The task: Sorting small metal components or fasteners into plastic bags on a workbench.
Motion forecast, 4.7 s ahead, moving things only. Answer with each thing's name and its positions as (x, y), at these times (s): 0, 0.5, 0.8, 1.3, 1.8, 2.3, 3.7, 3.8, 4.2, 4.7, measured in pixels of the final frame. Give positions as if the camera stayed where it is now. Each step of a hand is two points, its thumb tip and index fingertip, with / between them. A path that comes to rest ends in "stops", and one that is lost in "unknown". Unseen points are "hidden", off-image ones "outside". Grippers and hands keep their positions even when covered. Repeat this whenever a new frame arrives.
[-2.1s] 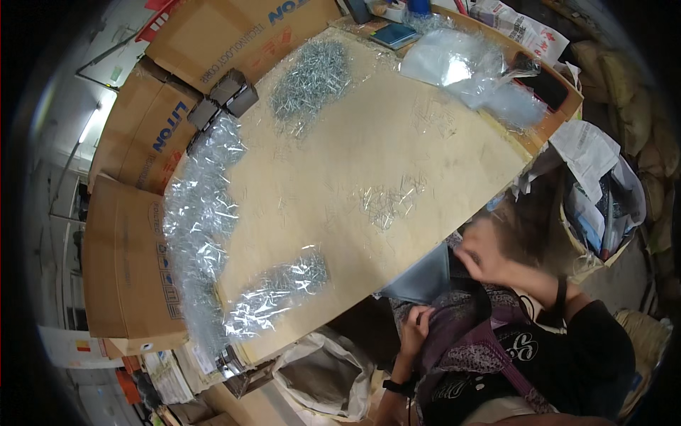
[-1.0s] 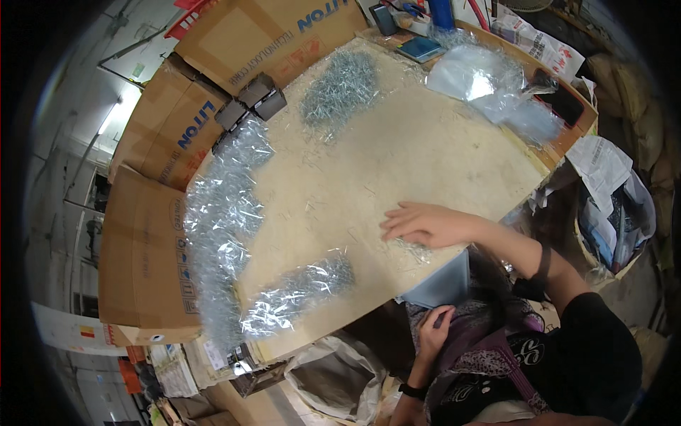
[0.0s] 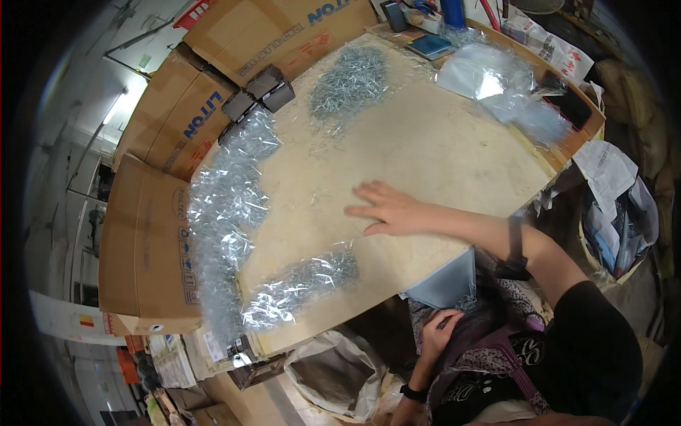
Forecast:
small clear plastic bag: (468, 310) (466, 306) (464, 307) (464, 311) (464, 311) (444, 292) hidden hidden hidden hidden
left hand: (458, 316)/(457, 313) (455, 316)/(454, 312) (457, 316)/(457, 312) (457, 314)/(457, 310) (458, 320)/(446, 294) (442, 291)/(438, 274) (273, 319)/(255, 331) (271, 320)/(254, 332) (291, 305)/(263, 327) (273, 303)/(269, 305)
right hand: (370, 221)/(354, 206) (467, 279)/(444, 280) (473, 304)/(467, 297) (473, 311)/(465, 297) (474, 304)/(468, 303) (450, 289)/(435, 275) (342, 279)/(316, 249) (343, 280)/(315, 249) (353, 281)/(313, 248) (343, 293)/(289, 261)

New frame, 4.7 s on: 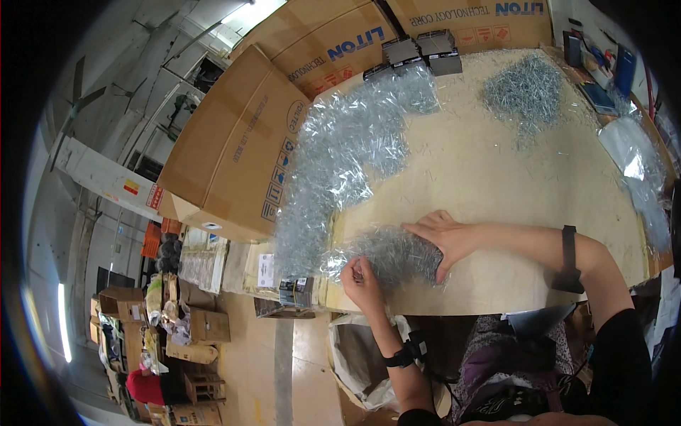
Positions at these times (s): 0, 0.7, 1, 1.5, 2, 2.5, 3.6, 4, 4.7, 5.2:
tangled heap of metal pins: (524, 93) (524, 93) (524, 93) (524, 93) (524, 93) (524, 93) (526, 132) (539, 166) (564, 158) (568, 166)
bunch of small pin-filled bags: (392, 257) (404, 248) (431, 199) (431, 122) (422, 127) (426, 124) (416, 140) stops
left hand: (363, 258)/(356, 258) (364, 250)/(372, 242) (402, 180)/(409, 185) (414, 94)/(418, 111) (403, 143)/(404, 128) (444, 160)/(429, 131) (514, 163)/(499, 120) (506, 188)/(499, 153) (537, 185)/(530, 139) (541, 190)/(528, 141)
right hand: (442, 284)/(405, 226) (431, 273)/(397, 209) (439, 233)/(437, 164) (433, 152)/(445, 99) (435, 159)/(436, 105) (434, 144)/(436, 106) (547, 115)/(549, 90) (581, 184)/(570, 139) (606, 178)/(607, 141) (600, 171)/(607, 152)

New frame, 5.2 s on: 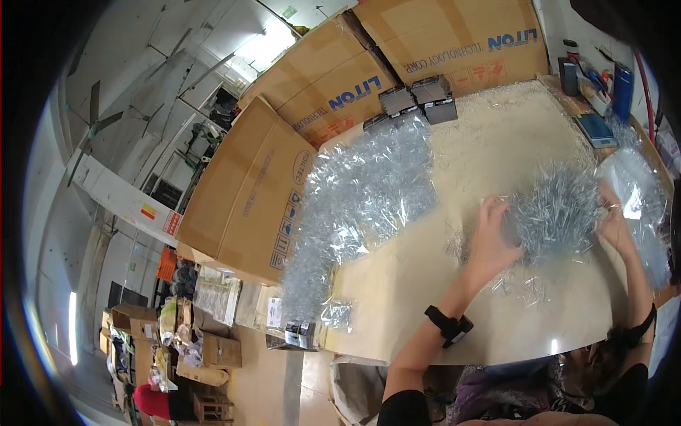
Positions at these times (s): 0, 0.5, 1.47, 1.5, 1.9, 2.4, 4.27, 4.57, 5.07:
tangled heap of metal pins: (553, 215) (540, 219) (548, 217) (545, 217) (540, 199) (527, 129) stops
small clear plastic bag: hidden hidden hidden hidden hidden hidden (534, 370) (524, 390) (504, 390)
left hand: (520, 247)/(506, 202) (505, 235)/(489, 186) (506, 237)/(507, 220) (506, 243)/(508, 224) (499, 205)/(499, 188) (497, 274)/(494, 241) (532, 376)/(533, 358) (515, 384)/(517, 383) (495, 388)/(493, 385)
right hand: (589, 215)/(598, 192) (590, 213)/(597, 197) (596, 209)/(599, 195) (592, 211)/(594, 197) (591, 186)/(589, 174) (546, 272)/(535, 236) (544, 373)/(546, 371) (531, 380)/(533, 383) (516, 389)/(523, 383)

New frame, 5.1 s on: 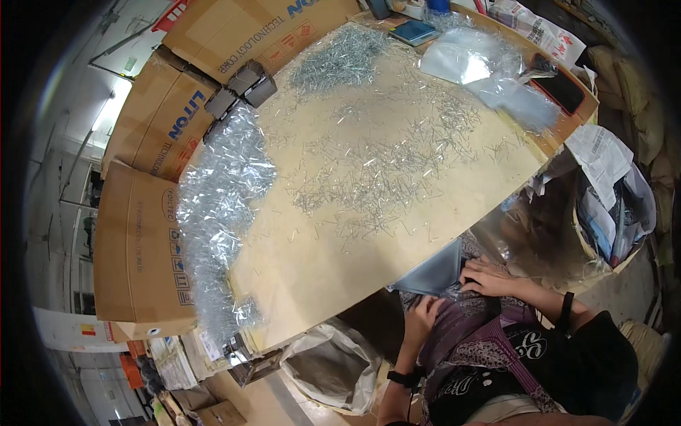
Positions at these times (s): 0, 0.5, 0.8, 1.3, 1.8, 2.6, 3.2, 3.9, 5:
small clear plastic bag: (453, 299) (455, 298) (459, 301) (458, 303) (461, 297) (460, 298) (462, 300) (460, 304) (385, 272)
small batch of loose metal pins: (392, 204) (393, 210) (400, 228) (414, 256) (424, 263) (440, 275) hidden hidden hidden
left hand: (442, 302)/(439, 301) (441, 301)/(443, 297) (445, 299)/(446, 295) (447, 306)/(444, 301) (448, 305)/(446, 301) (450, 307)/(448, 302) (447, 306)/(446, 303) (450, 306)/(449, 303) (401, 272)/(386, 255)
right hand: (464, 292)/(468, 283) (402, 248)/(389, 221) (411, 241)/(393, 220) (417, 292)/(399, 257) (444, 217)/(421, 200) (476, 270)/(455, 273) (446, 252)/(434, 226) (469, 299)/(462, 287) (429, 228)/(418, 185)

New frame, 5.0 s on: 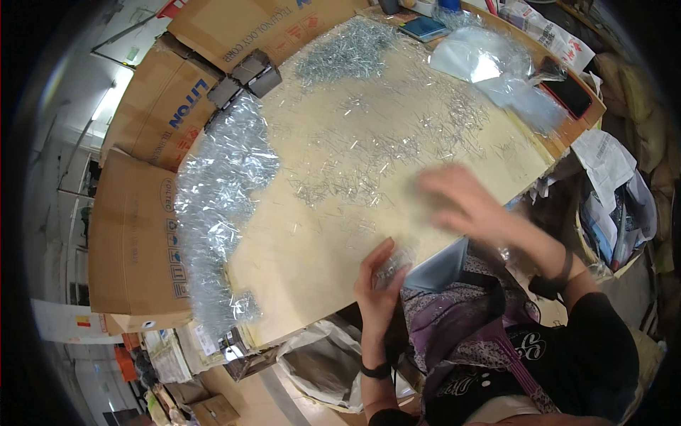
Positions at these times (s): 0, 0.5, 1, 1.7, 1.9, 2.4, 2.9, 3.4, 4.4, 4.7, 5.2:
small clear plastic bag: (389, 267) (279, 291) (246, 306) stops
small clear plastic bag: hidden hidden (540, 105) (455, 281) (464, 286) (469, 293) (465, 308) (466, 309) (461, 306) (466, 301) (464, 301)
small batch of loose metal pins: hidden hidden hidden hidden hidden (434, 156) (434, 156) (434, 156) (434, 156) (422, 176) (423, 231)
left hand: (404, 267)/(390, 250) (279, 293)/(259, 294) (272, 302)/(252, 309) (442, 274)/(435, 266) (442, 282)/(442, 277) (399, 315)/(390, 312) (455, 301)/(450, 291) (450, 297)/(451, 293) (445, 304)/(444, 299) (448, 297)/(447, 292) (448, 298)/(445, 296)
right hand: (435, 223)/(426, 179) (516, 122)/(513, 110) (536, 117)/(534, 109) (460, 269)/(453, 264) (461, 272)/(458, 268) (471, 284)/(467, 283) (472, 296)/(462, 291) (468, 290)/(464, 288) (463, 257)/(464, 242) (410, 208)/(402, 182) (451, 208)/(424, 192)

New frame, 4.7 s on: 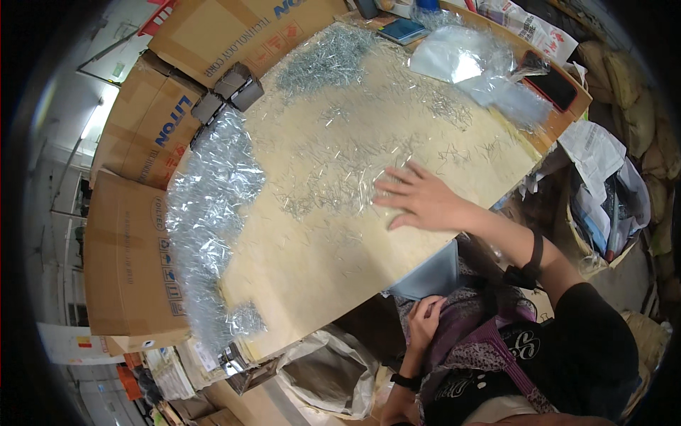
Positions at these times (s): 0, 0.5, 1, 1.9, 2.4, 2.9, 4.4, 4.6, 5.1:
small clear plastic bag: (458, 304) (455, 304) (456, 305) (454, 298) (455, 299) (456, 300) (460, 302) (459, 306) (408, 291)
small batch of loose metal pins: (402, 185) (407, 240) (384, 249) hidden hidden hidden hidden hidden hidden
left hand: (440, 301)/(438, 297) (439, 303)/(436, 301) (441, 304)/(438, 302) (447, 307)/(443, 304) (447, 312)/(444, 308) (445, 309)/(443, 305) (448, 311)/(447, 306) (451, 312)/(449, 307) (410, 299)/(396, 283)
right hand: (393, 218)/(383, 193) (434, 215)/(405, 202) (386, 273)/(373, 251) (378, 286)/(355, 269) (468, 261)/(455, 262) (460, 307)/(449, 292) (465, 289)/(455, 280) (463, 310)/(453, 303) (428, 287)/(413, 268)

